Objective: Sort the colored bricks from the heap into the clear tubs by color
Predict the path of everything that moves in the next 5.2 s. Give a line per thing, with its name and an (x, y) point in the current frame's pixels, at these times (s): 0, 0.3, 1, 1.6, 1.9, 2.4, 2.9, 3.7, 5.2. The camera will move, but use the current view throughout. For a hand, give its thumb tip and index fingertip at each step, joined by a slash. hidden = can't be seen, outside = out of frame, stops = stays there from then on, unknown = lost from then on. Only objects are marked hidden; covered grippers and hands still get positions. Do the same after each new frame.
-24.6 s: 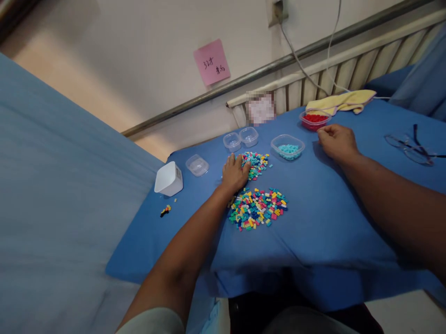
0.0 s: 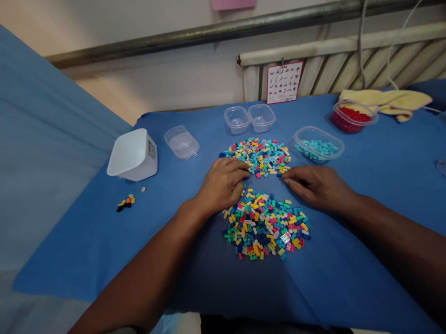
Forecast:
small turquoise brick: hidden hidden (235, 176) (232, 179) (234, 180) (238, 182) (242, 183) hidden hidden
left hand: (240, 179)/(251, 178) (239, 174)/(249, 171) (235, 182)/(242, 170) (232, 184)/(244, 177) (234, 182)/(242, 180) (239, 181)/(247, 182) (241, 184)/(241, 186) (313, 137)/(318, 132) (233, 172)/(240, 171)

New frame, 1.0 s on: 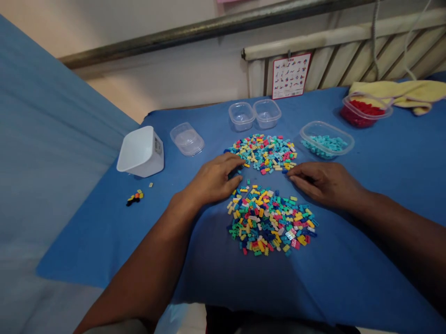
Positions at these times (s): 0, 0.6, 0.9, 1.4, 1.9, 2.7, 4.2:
small turquoise brick: (239, 172) (236, 175) (238, 176) (242, 178) (246, 179) hidden hidden
left hand: (239, 177)/(246, 165) (236, 179)/(248, 173) (238, 178)/(246, 176) (243, 177)/(251, 178) (245, 180)/(245, 181) (321, 131)/(325, 126) (237, 167)/(244, 167)

